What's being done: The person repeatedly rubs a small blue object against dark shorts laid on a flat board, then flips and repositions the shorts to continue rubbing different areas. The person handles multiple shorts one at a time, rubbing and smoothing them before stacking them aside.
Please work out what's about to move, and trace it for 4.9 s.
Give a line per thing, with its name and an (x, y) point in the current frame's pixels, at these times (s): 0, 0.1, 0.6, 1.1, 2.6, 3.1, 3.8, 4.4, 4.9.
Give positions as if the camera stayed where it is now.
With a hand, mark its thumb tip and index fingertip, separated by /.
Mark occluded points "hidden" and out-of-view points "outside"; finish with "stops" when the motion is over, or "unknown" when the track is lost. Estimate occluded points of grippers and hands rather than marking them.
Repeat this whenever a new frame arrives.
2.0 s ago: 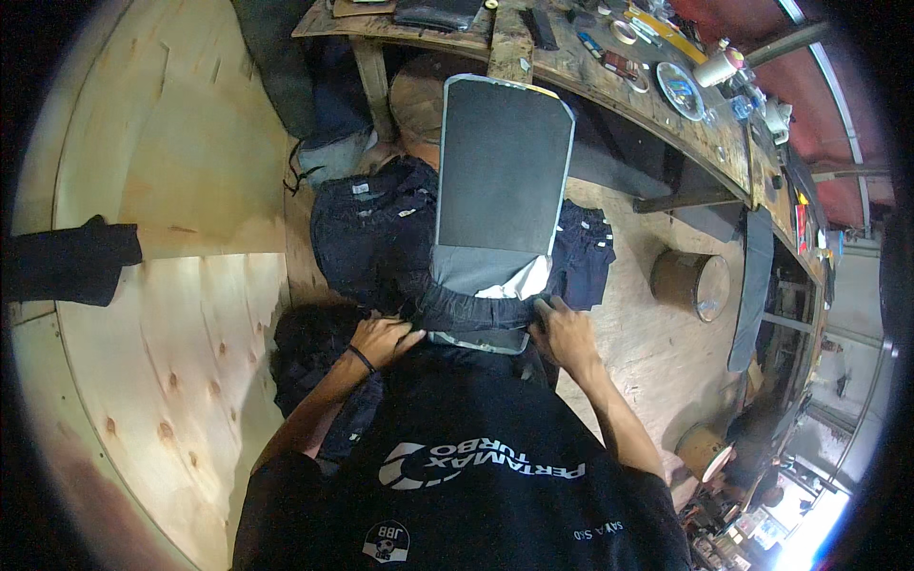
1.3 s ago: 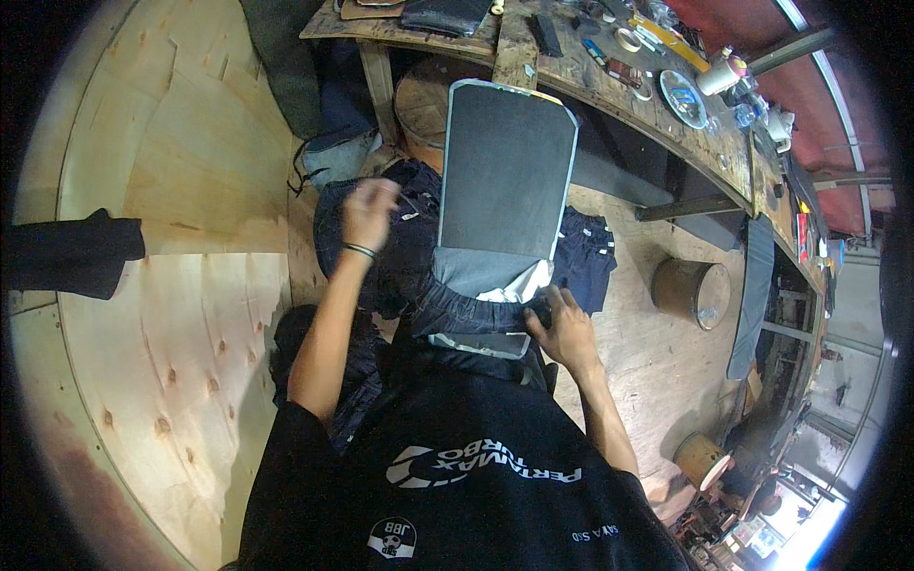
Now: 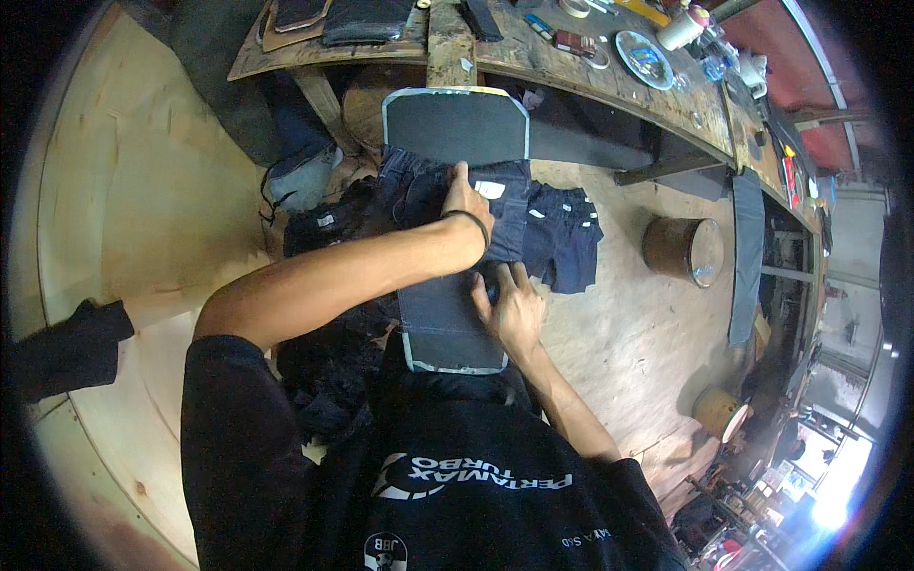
small blue rubbing block: (490, 285) (487, 289) (401, 396) (445, 279) (345, 222) (544, 140) (471, 312) (428, 270) (521, 206)
dark denim Dior shorts: (454, 243) (452, 247) (453, 246) (452, 233) (468, 284) (460, 221) (466, 217) (471, 214) (461, 226)
left hand: (469, 233)/(464, 216) (477, 219)/(468, 198) (482, 212)/(464, 124) (490, 213)/(491, 138) (378, 306)/(356, 283) (494, 179)/(446, 112) unknown
right hand: (478, 281)/(497, 273) (469, 287)/(492, 273) (409, 390)/(413, 356) (431, 298)/(434, 254) (353, 264)/(381, 212) (506, 154)/(535, 136) (456, 303)/(468, 268) (419, 312)/(430, 273) (507, 216)/(525, 194)

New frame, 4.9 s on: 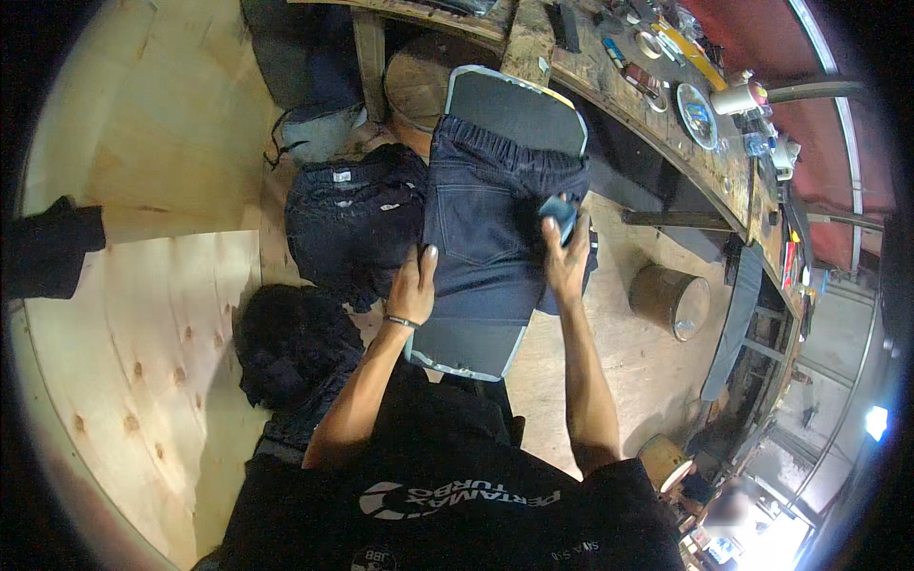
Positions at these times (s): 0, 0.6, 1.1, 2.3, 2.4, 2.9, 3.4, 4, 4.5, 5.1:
small blue rubbing block: (557, 218) (549, 267) (593, 210) (522, 335) (456, 373) (556, 247) (467, 271) (419, 320) (446, 325) (510, 250)
dark denim Dior shorts: (493, 221) (488, 245) (487, 232) (457, 340) (420, 339) (459, 238) (457, 231) (465, 249) (467, 249) (467, 285)
left hand: (432, 244)/(412, 238) (431, 292)/(414, 281) (511, 192)/(471, 105) (397, 332)/(378, 306) (353, 295)/(341, 279) (507, 268)/(529, 197) (525, 261)/(565, 183) (530, 258)/(563, 181) (527, 254)/(559, 175) (452, 273)/(414, 242)
right hand: (542, 225)/(562, 208) (534, 264)/(557, 250) (546, 204)/(574, 187) (486, 330)/(511, 313) (447, 365)/(470, 344) (572, 238)/(568, 245) (442, 289)/(475, 262) (417, 320)/(439, 284) (440, 345)/(451, 310) (482, 277)/(518, 241)

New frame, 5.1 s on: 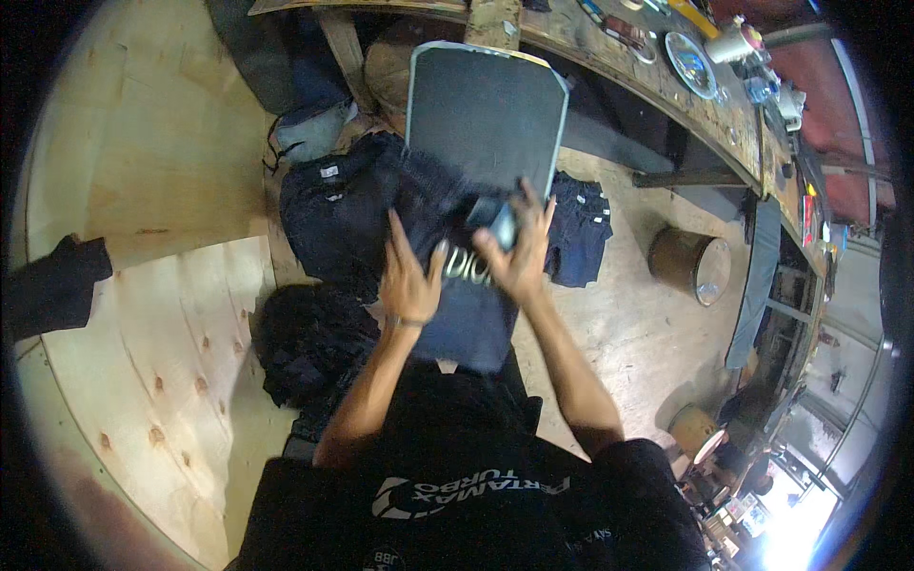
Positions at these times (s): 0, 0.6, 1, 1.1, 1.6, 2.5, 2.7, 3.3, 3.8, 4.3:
small blue rubbing block: (494, 223) (517, 235) (547, 125) (548, 126) (583, 143) (468, 309) (480, 264) (578, 217) (553, 433) (589, 324)
dark denim Dior shorts: (457, 264) (451, 282) (464, 219) (465, 217) (468, 214) (477, 221) (477, 219) (477, 205) (508, 394) (579, 234)
left hand: (442, 254)/(402, 226) (484, 243)/(400, 181) (494, 185)/(462, 149) (489, 197)/(459, 170) (483, 174)/(460, 135) (499, 168)/(458, 72) (497, 170)/(458, 75) (457, 153)/(403, 109) (479, 427)/(473, 386) (529, 304)/(523, 259)
right hand: (466, 254)/(503, 213) (485, 226)/(543, 200) (538, 122)/(565, 119) (537, 122)/(564, 120) (544, 156)/(574, 143) (456, 311)/(462, 266) (462, 288)/(482, 250) (577, 193)/(567, 194) (553, 398)/(543, 397) (602, 295)/(619, 304)

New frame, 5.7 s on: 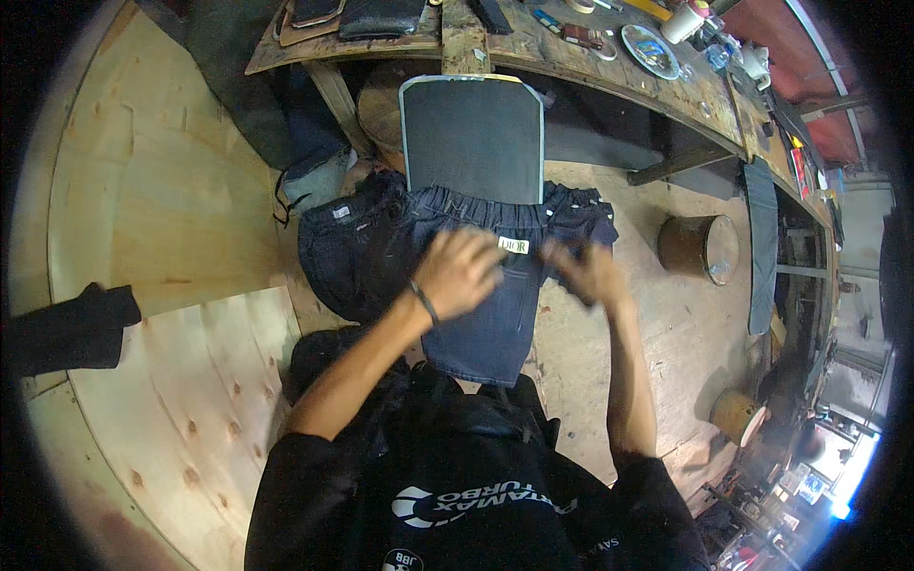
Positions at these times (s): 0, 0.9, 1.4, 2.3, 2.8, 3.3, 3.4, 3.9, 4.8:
small blue rubbing block: (568, 274) (553, 261) (541, 288) (463, 309) (461, 326) (454, 307) (457, 332) (452, 329) (488, 276)
dark denim Dior shorts: (464, 278) (460, 251) (466, 265) (473, 256) (475, 260) (473, 259) (476, 266) (479, 276) (468, 268)
left hand: (502, 268)/(500, 236) (522, 248)/(522, 194) (502, 267)/(470, 246) (493, 242)/(501, 166) (492, 242)/(501, 178) (492, 244)/(495, 183) (503, 255)/(489, 205) (512, 245)/(529, 195) (497, 247)/(506, 164)
right hand: (539, 262)/(560, 256) (532, 261)/(543, 259) (515, 294)/(546, 283) (451, 318)/(462, 278) (454, 334)/(462, 295) (451, 337)/(463, 301) (447, 341)/(457, 306) (442, 345)/(456, 309) (468, 308)/(487, 275)

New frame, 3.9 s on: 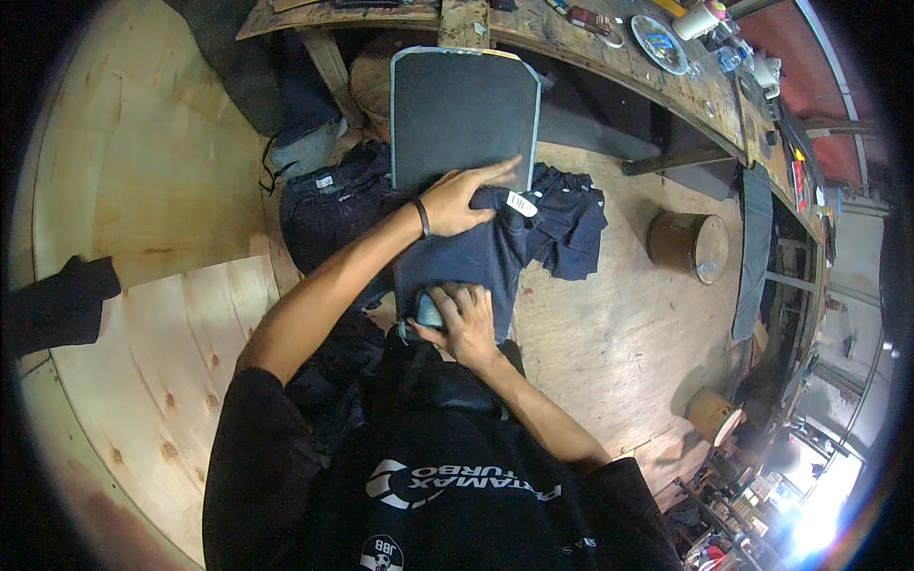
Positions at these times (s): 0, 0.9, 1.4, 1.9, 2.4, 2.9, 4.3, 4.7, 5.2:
small blue rubbing block: (428, 310) (469, 257) (492, 221) (481, 237) (511, 94) (496, 232) (443, 250) (504, 163) (499, 210)
dark denim Dior shorts: (460, 257) (448, 246) (441, 243) (444, 282) (469, 217) (473, 205) (484, 210) (455, 211) (466, 236)
left hand: (496, 228)/(517, 177) (481, 228)/(496, 143) (442, 251)/(397, 215) (445, 271)/(382, 230) (492, 187)/(446, 110) (501, 172)/(468, 95) (506, 177)/(482, 106) (416, 159)/(389, 139) (411, 249)/(398, 243)
right hand: (418, 326)/(434, 290) (446, 289)/(468, 256) (471, 254)/(503, 212) (437, 252)/(487, 211) (492, 96)/(522, 79) (484, 254)/(505, 227) (433, 264)/(441, 227) (493, 177)/(522, 145) (480, 236)/(512, 198)

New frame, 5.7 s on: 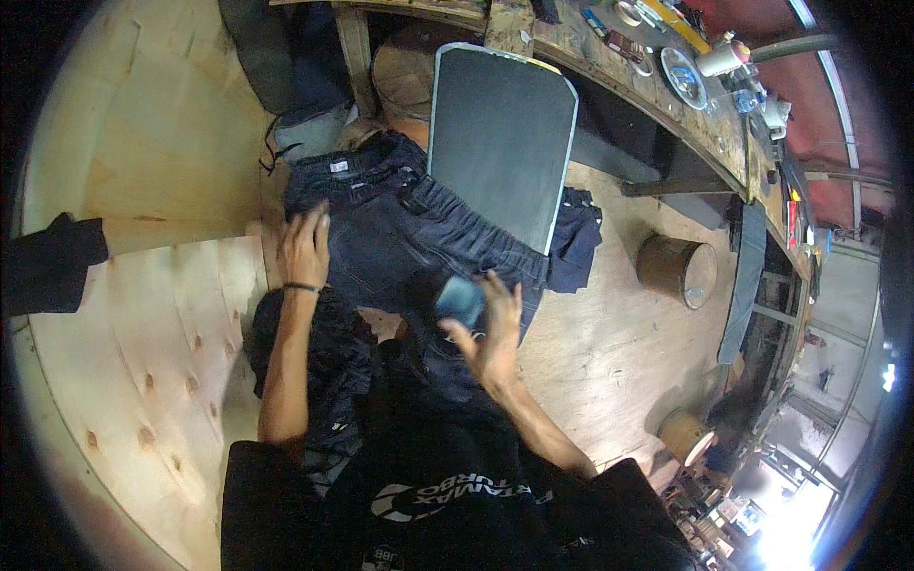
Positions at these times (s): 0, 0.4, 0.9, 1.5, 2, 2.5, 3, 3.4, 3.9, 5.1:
small blue rubbing block: (460, 301) (573, 165) (451, 266) (447, 336) (473, 347) (360, 255) (505, 149) (552, 186) (514, 162) (464, 228)
dark denim Dior shorts: (428, 264) (458, 208) (466, 214) (470, 214) (473, 220) (470, 282) (472, 240) (480, 250) (482, 257) (488, 224)
left hand: (348, 237)/(345, 227) (521, 227)/(535, 158) (532, 223)/(560, 151) (529, 218)/(554, 146) (532, 213)/(552, 142) (399, 305)/(391, 291) (457, 162)/(436, 155) (493, 251)/(474, 214) (487, 241)/(471, 228) (513, 200)/(502, 105)
right hand: (449, 331)/(488, 287) (557, 178)/(594, 162) (443, 279)/(469, 245) (452, 342)/(456, 304) (469, 346)/(480, 302) (358, 285)/(374, 237) (487, 168)/(522, 146) (522, 188)/(563, 167) (497, 169)/(533, 142) (452, 267)/(470, 225)

